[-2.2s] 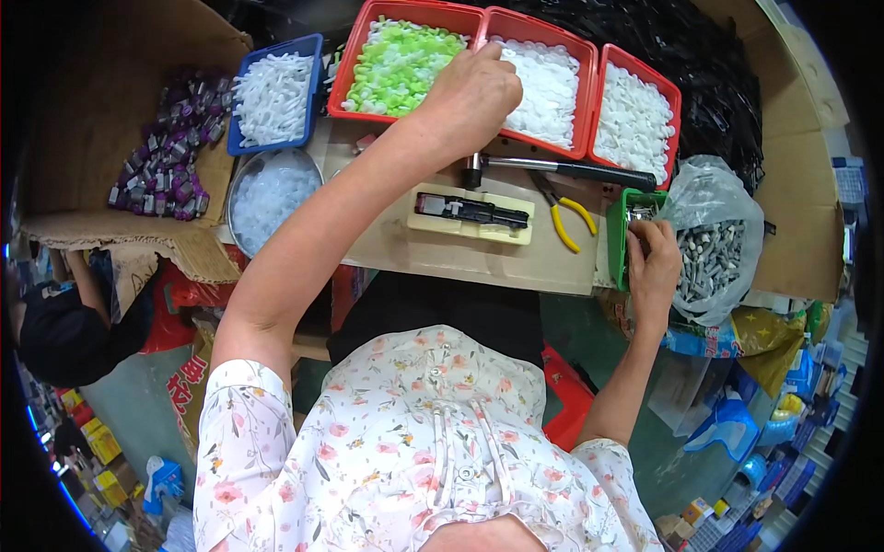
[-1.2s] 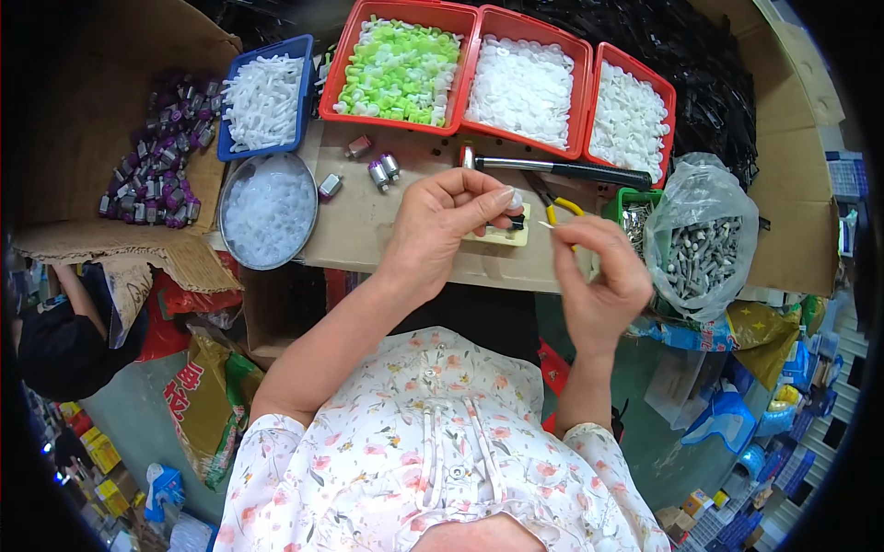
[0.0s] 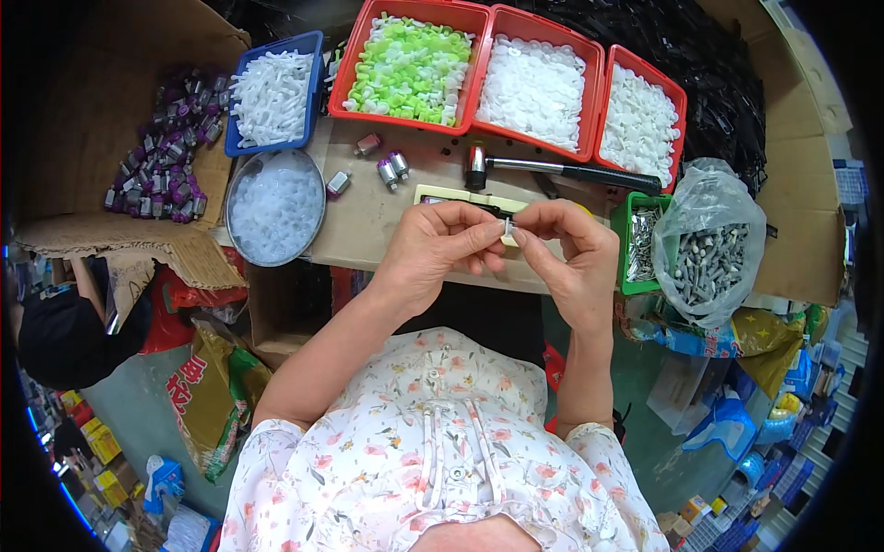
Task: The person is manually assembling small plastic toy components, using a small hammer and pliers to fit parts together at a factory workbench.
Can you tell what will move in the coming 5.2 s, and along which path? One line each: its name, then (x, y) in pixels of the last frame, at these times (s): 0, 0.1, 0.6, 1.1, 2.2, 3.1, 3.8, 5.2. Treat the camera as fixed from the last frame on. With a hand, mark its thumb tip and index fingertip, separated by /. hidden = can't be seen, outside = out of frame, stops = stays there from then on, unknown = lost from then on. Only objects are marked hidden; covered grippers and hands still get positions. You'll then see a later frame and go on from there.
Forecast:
small white plastic gear: (506, 225) (503, 220) (478, 214) (461, 212) (479, 216) (462, 211) (469, 210) (469, 213)
thin metal axle pin: (511, 225) (511, 223) (467, 212) (461, 214) (479, 211) hidden hidden hidden
left hand: (492, 228)/(498, 229) (487, 222)/(493, 223) (457, 208)/(455, 206) (443, 216)/(440, 208) (462, 221)/(464, 210) (454, 237)/(462, 213) (450, 247)/(464, 224) (445, 248)/(461, 224)
right hand: (517, 236)/(522, 224) (512, 235)/(521, 221) (557, 213)/(559, 205) (485, 204)/(490, 193) (494, 224)/(497, 206) (485, 224)/(484, 212) (486, 221)/(482, 201) (486, 225)/(483, 213)

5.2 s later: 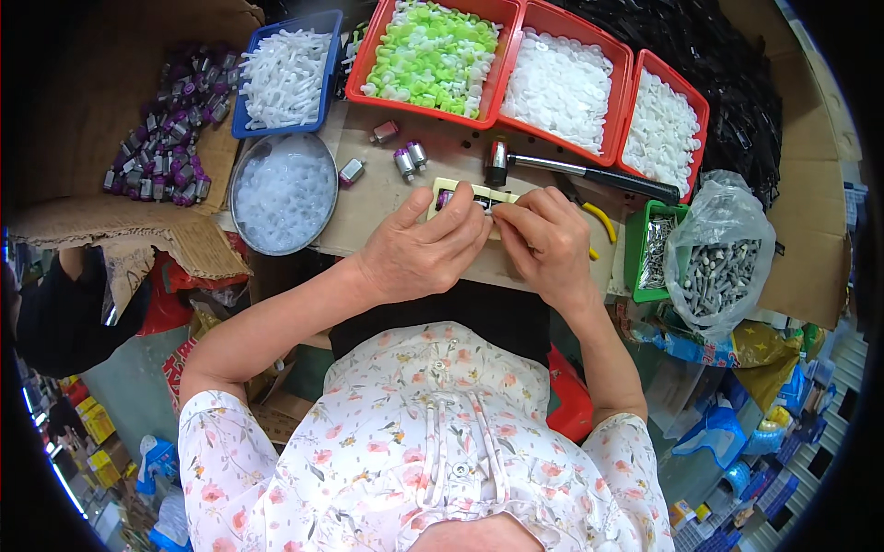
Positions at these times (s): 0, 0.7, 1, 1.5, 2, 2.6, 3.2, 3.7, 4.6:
round white plastic gear: hidden hidden hidden hidden hidden hidden (598, 173) (588, 229) (579, 234)
thin metal axle pin: hidden hidden hidden hidden hidden hidden hidden (602, 237) (584, 237)
left hand: (459, 243)/(477, 220) (458, 242)/(479, 222) (459, 243)/(479, 222) (461, 241)/(480, 223) (586, 171)/(593, 160) (630, 144)/(631, 138) (589, 159)/(593, 167) (579, 216)/(588, 219) (565, 223)/(579, 217)
right hand: (502, 223)/(501, 210) (503, 220)/(502, 202) (504, 220)/(501, 204) (648, 232)/(649, 217) (657, 253)/(664, 246) (655, 239)/(658, 236) (669, 247)/(672, 244) (611, 243)/(617, 239) (581, 240)/(599, 233)

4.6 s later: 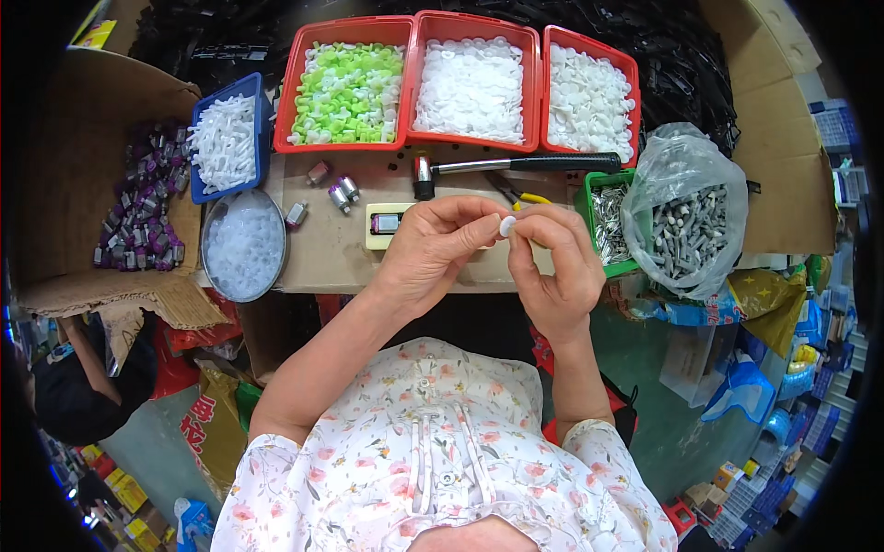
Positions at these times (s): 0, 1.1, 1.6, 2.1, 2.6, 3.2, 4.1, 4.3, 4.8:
round white plastic gear: (507, 226) (457, 222) (436, 221) stops
thin metal axle pin: (512, 228) (455, 226) (445, 222) (436, 219) hidden hidden hidden hidden hidden
left hand: (489, 219)/(505, 209) (441, 245)/(435, 210) (422, 260)/(431, 240) stops
right hand: (514, 231)/(523, 220) (472, 228)/(469, 218) (453, 229)/(447, 217) (455, 227)/(448, 212) (451, 227)/(444, 214) (450, 226)/(444, 207) (449, 234)/(443, 223) (448, 233)/(441, 218) (450, 229)/(440, 214)

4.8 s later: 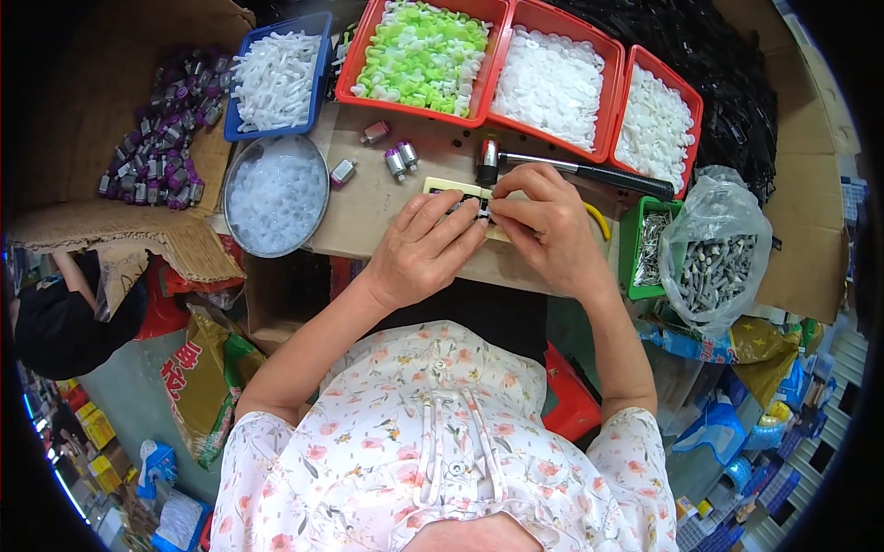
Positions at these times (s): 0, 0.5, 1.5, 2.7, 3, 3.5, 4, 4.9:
gray plastic pump cylinder: hidden hidden hidden (695, 232) (686, 223) (679, 218) (671, 214) (642, 192)
left hand: (468, 237)/(480, 224) (468, 236)/(476, 221) (289, 110)/(294, 95) (310, 72)/(303, 70) (304, 65)/(297, 62) (299, 72)/(298, 67) (308, 72)/(311, 67) (263, 74)/(269, 81)
right hand: (505, 220)/(499, 203) (500, 230)/(497, 210) (709, 263)/(713, 259) (692, 242)/(697, 235) (684, 233)/(689, 224) (678, 227)/(683, 219) (669, 225)/(675, 213) (640, 203)/(646, 193)

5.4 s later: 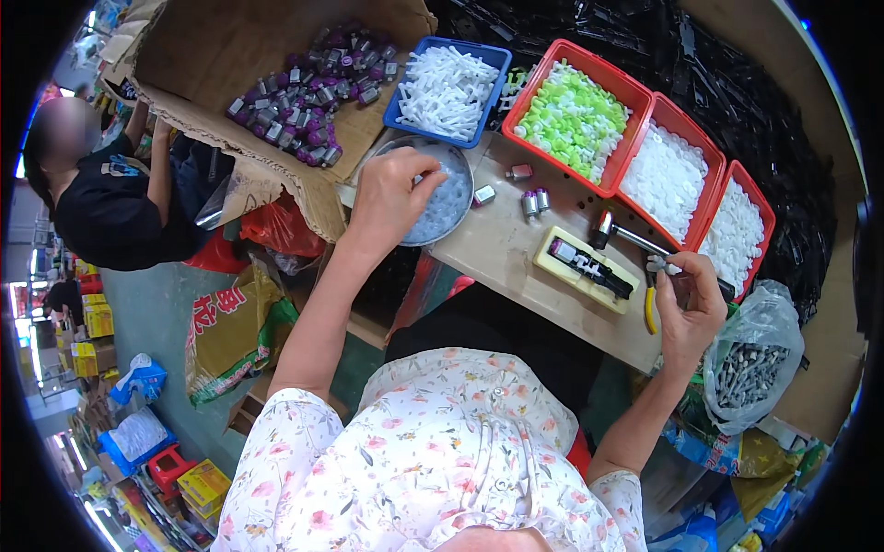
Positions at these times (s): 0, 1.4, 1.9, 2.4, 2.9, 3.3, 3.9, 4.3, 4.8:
white plastic piston rod: hidden (578, 252) (596, 271) stops
gray plastic pump cylinder: (664, 266) (610, 275) (615, 284) stops
black plastic housing cover: hidden hidden hidden hidden hidden hidden hidden (735, 145) (675, 217)
left hand: (439, 177)/(434, 169) (563, 254)/(564, 240) (581, 275)/(589, 261) (594, 282)/(599, 262) (575, 293)/(591, 274) (574, 291)/(589, 275) (569, 293)/(585, 277) (559, 284)/(574, 265) (545, 240)/(552, 225)
right hand: (664, 274)/(673, 258) (613, 296)/(621, 283) (611, 307)/(621, 282) (617, 313)/(631, 289) (622, 309)/(633, 290) (616, 306)/(628, 281) (672, 245)/(683, 226) (731, 145)/(736, 132) (649, 231)/(656, 202)

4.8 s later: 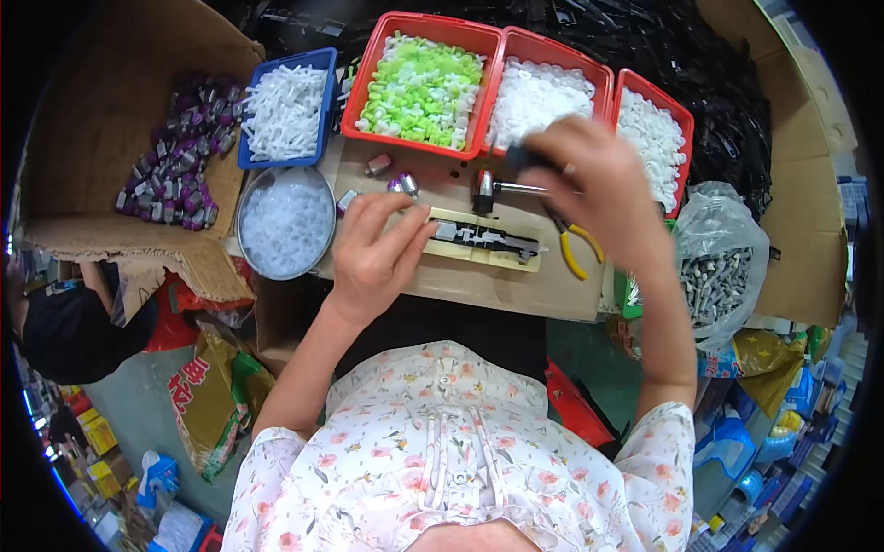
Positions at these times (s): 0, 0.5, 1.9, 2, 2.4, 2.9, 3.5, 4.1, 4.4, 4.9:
small hammer with black grip: (541, 190) (541, 190) (598, 271) (609, 280) (571, 286) (580, 279) (552, 257) (556, 287) (570, 288) (552, 272)
black plastic housing cover: (532, 161) (460, 237) (494, 249) stops
left hand: (426, 225)/(424, 209) (406, 225)/(407, 206) (478, 255)/(493, 240) (479, 256)/(495, 240) (479, 255)/(493, 241) (491, 275)/(503, 249) (494, 274)/(508, 249) (461, 265)/(475, 244) (478, 260)/(493, 239) (456, 259)/(470, 240)
right hand: (536, 179)/(533, 145) (477, 254)/(474, 223) (597, 286)/(601, 274) (600, 292)/(604, 273) (567, 297)/(575, 280) (578, 287)/(585, 266) (556, 271)/(552, 250) (553, 293)/(555, 269) (572, 297)/(570, 272) (550, 276)/(551, 253)

